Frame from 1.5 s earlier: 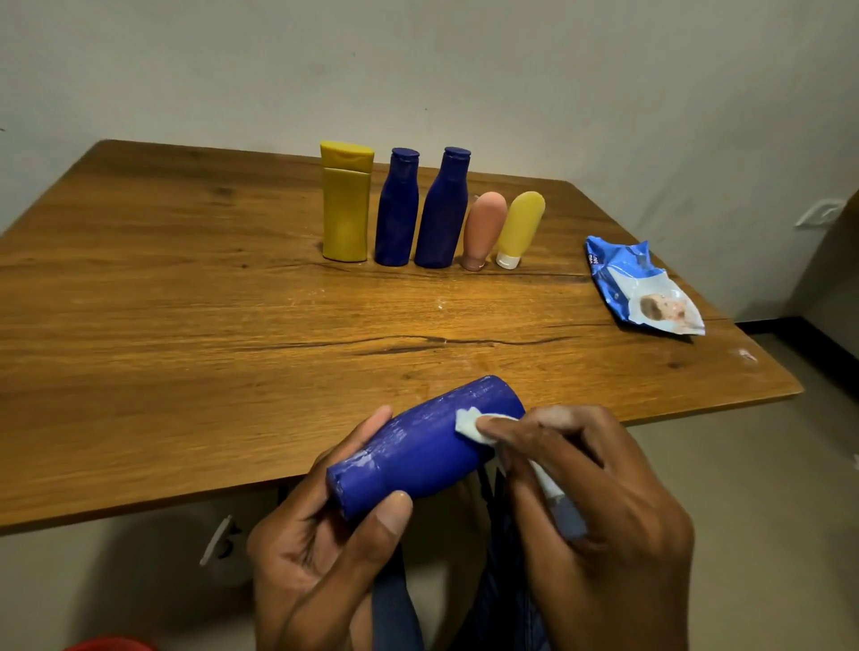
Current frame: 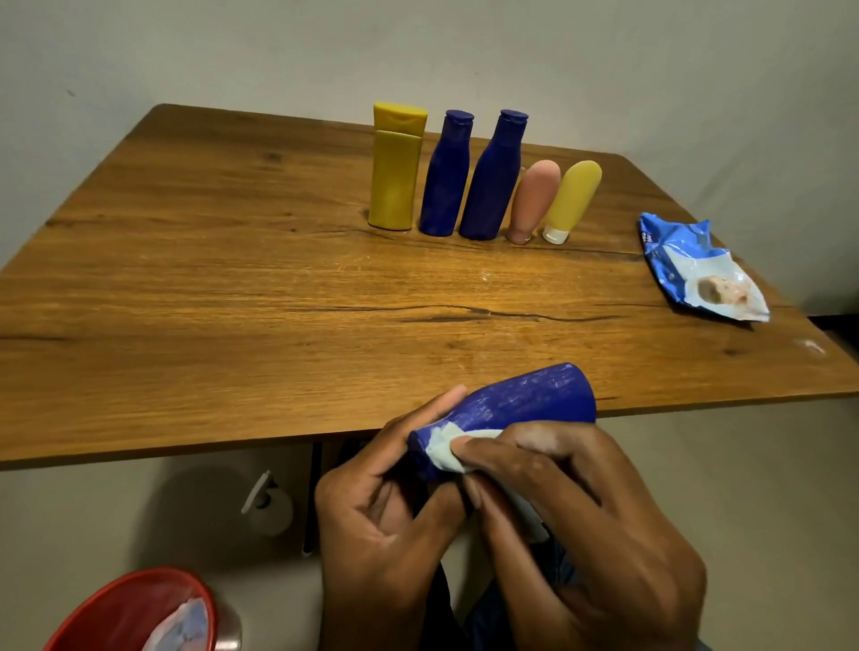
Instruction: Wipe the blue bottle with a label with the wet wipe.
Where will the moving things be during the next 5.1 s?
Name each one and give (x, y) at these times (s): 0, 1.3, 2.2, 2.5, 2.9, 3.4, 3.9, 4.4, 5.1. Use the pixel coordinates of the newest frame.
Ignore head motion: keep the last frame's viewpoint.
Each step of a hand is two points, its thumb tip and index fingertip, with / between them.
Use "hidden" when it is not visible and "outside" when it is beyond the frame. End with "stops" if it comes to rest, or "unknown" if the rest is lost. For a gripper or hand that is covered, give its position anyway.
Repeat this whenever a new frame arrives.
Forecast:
blue bottle with a label: (507, 412) (512, 403) (498, 401) (493, 413) (492, 400) stops
white wet wipe: (463, 450) (445, 444) (438, 438) (568, 408) (432, 456) (455, 455) (493, 444) (551, 410) (593, 374)
left hand: (477, 480)/(452, 386) (466, 489)/(436, 399) (458, 492)/(427, 401) (454, 476)/(426, 394) (457, 476)/(437, 393) (464, 485)/(453, 405) (470, 477)/(452, 402) (481, 481)/(456, 408) (487, 502)/(439, 394)
right hand: (474, 465)/(454, 449) (468, 461)/(450, 448) (475, 459)/(450, 440) (584, 417)/(569, 393) (462, 467)/(424, 463) (481, 472)/(450, 465) (518, 463)/(493, 447) (568, 418)/(553, 397) (608, 387)/(599, 362)

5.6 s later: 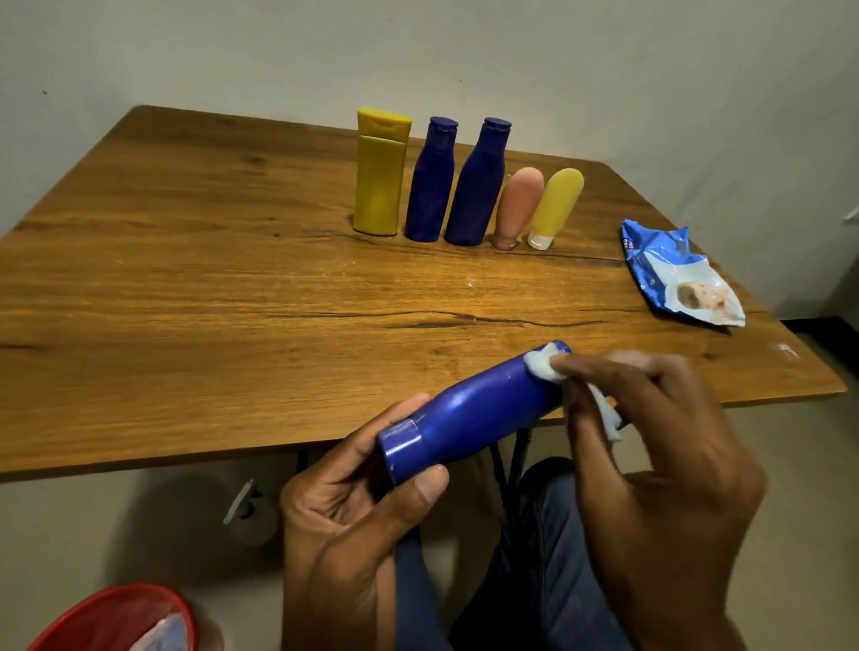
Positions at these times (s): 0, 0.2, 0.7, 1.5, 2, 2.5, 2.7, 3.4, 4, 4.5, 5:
blue bottle with a label: (476, 409) (472, 409) (476, 410) (476, 409) (477, 406) (478, 412) (477, 411) (493, 418) (486, 420) (489, 414) (486, 421)
white wet wipe: (564, 375) (554, 373) (573, 367) (459, 439) (434, 462) (434, 469) (426, 476) (453, 456) (488, 425) (453, 454) (510, 413)
left hand: (474, 511)/(423, 403) (462, 500)/(421, 400) (461, 507)/(416, 403) (455, 476)/(426, 401) (438, 476)/(432, 401) (452, 468)/(437, 406) (442, 467)/(436, 402) (444, 484)/(449, 431) (449, 485)/(453, 439) (446, 475)/(453, 430) (461, 473)/(464, 430)
right hand: (580, 391)/(569, 359) (572, 398)/(558, 366) (584, 390)/(583, 349) (482, 468)/(459, 438) (450, 491)/(430, 466) (458, 488)/(444, 468) (446, 493)/(436, 470) (485, 474)/(462, 474) (513, 442)/(502, 431) (482, 468)/(462, 457) (534, 423)/(528, 412)

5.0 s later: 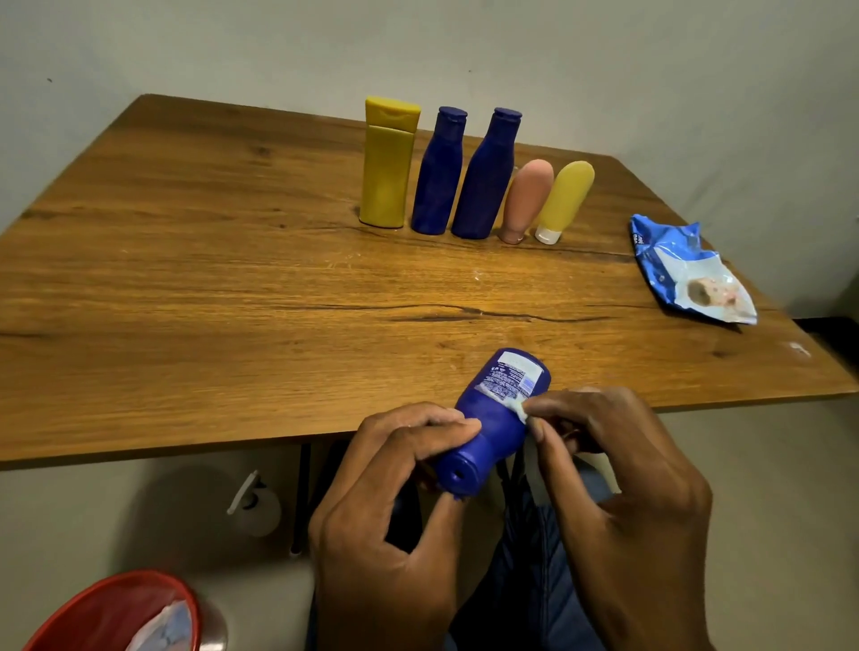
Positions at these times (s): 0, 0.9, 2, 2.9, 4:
blue bottle with a label: (494, 416) (490, 410) (477, 446) (494, 412) (505, 410)
white wet wipe: (518, 408) (481, 396) (457, 386) (568, 389) (584, 371)
left hand: (468, 468)/(472, 425) (475, 480)/(442, 408) (500, 490)/(443, 376) (458, 475)/(447, 418) (456, 473)/(447, 417)
right hand: (542, 418)/(536, 408) (508, 416)/(495, 399) (486, 400)/(470, 365) (579, 405)/(567, 382) (598, 364)/(586, 339)

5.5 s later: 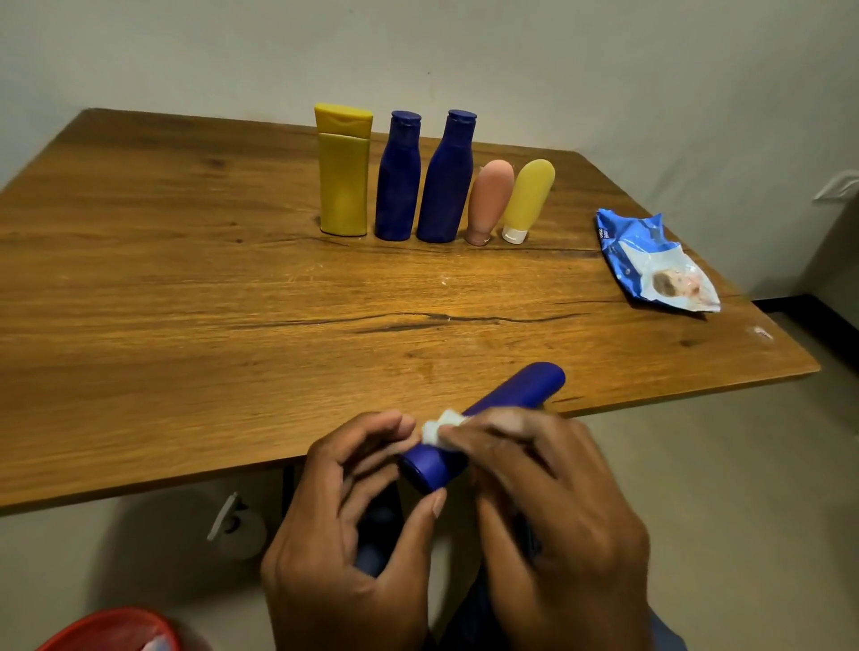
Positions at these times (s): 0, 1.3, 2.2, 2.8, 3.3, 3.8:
blue bottle with a label: (489, 416) (477, 422) (471, 414) (461, 401) (461, 413) (490, 440)
white wet wipe: (444, 428) (460, 462) (466, 472) (447, 423) (547, 436) (541, 418)
left hand: (444, 498)/(397, 416) (428, 487)/(415, 443) (446, 479)/(405, 440) (447, 476)/(406, 451) (423, 482)/(404, 486) (487, 565)/(443, 542)
right hand: (482, 462)/(452, 430) (480, 482)/(465, 450) (502, 509)/(469, 461) (477, 473)/(457, 418) (567, 435)/(547, 407) (553, 415)/(544, 380)

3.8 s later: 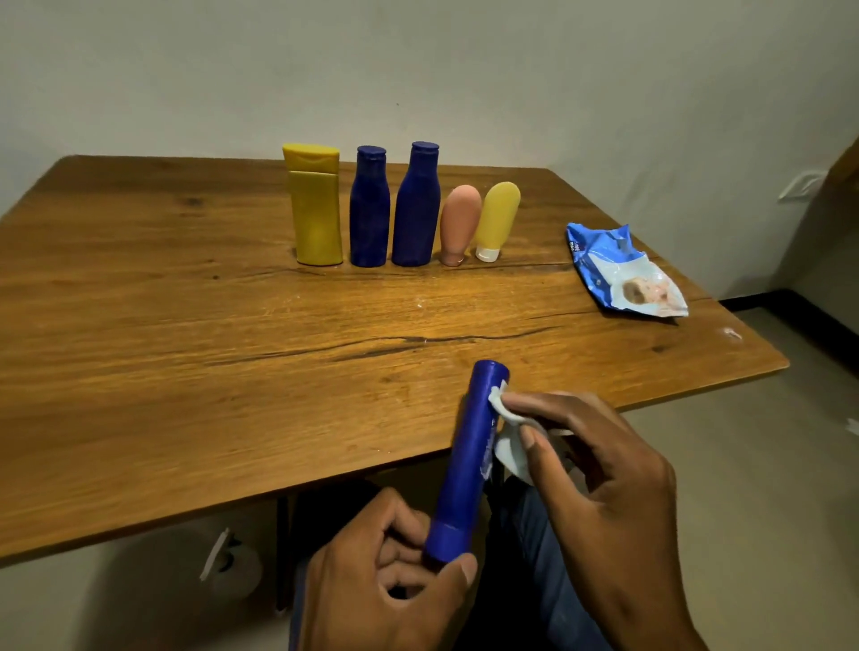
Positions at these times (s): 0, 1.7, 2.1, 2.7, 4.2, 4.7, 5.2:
blue bottle with a label: (468, 459) (398, 508) (413, 514) (483, 461) (398, 550) (391, 548) (402, 538)
white wet wipe: (511, 435) hidden (420, 441) (594, 460) (479, 566) (450, 491) (457, 489)
left hand: (471, 586)/(426, 566) (425, 544)/(396, 553) (414, 582)/(393, 559) (458, 541)/(423, 468) (444, 542)/(420, 470) (432, 543)/(412, 475) (432, 537)/(417, 469)

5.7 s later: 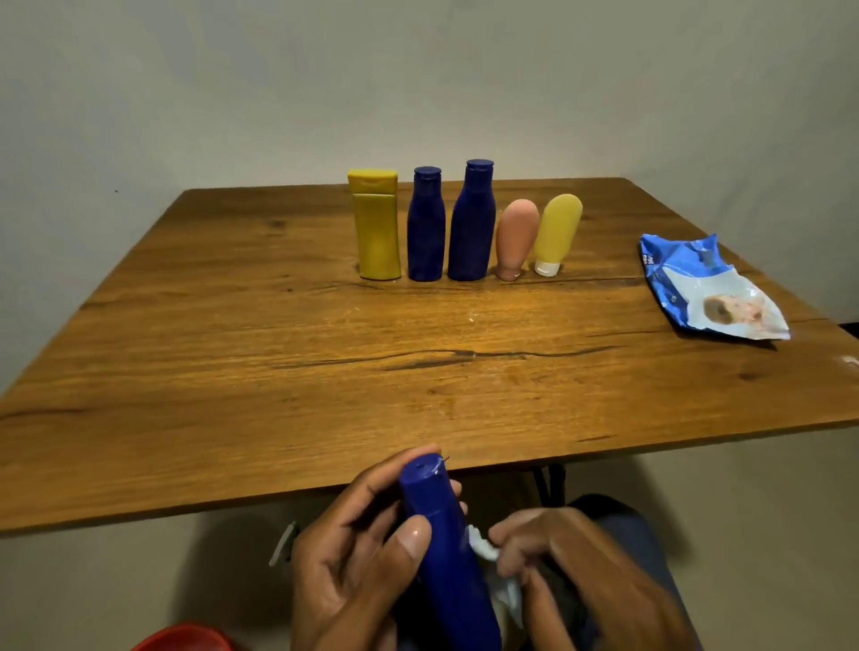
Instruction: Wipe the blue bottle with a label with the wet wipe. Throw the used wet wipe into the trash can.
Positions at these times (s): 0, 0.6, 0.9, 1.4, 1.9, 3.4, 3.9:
blue bottle with a label: (450, 557) (473, 491) (419, 433) (291, 221) (316, 221) (373, 221) (373, 221)
white wet wipe: (494, 564) (511, 570) (478, 497) (352, 349) (355, 348) (640, 363) (684, 411)
left hand: (451, 562)/(429, 458) (467, 523)/(435, 421) (420, 489)/(406, 411) (288, 242)/(282, 214) (313, 239)/(309, 212) (578, 351)/(588, 321) (655, 371)/(660, 378)
right hand: (505, 522)/(454, 500) (479, 578)/(455, 513) (455, 496)/(423, 455) (337, 321)/(333, 324) (343, 335)/(334, 323) (650, 398)/(650, 336) (715, 376)/(701, 369)

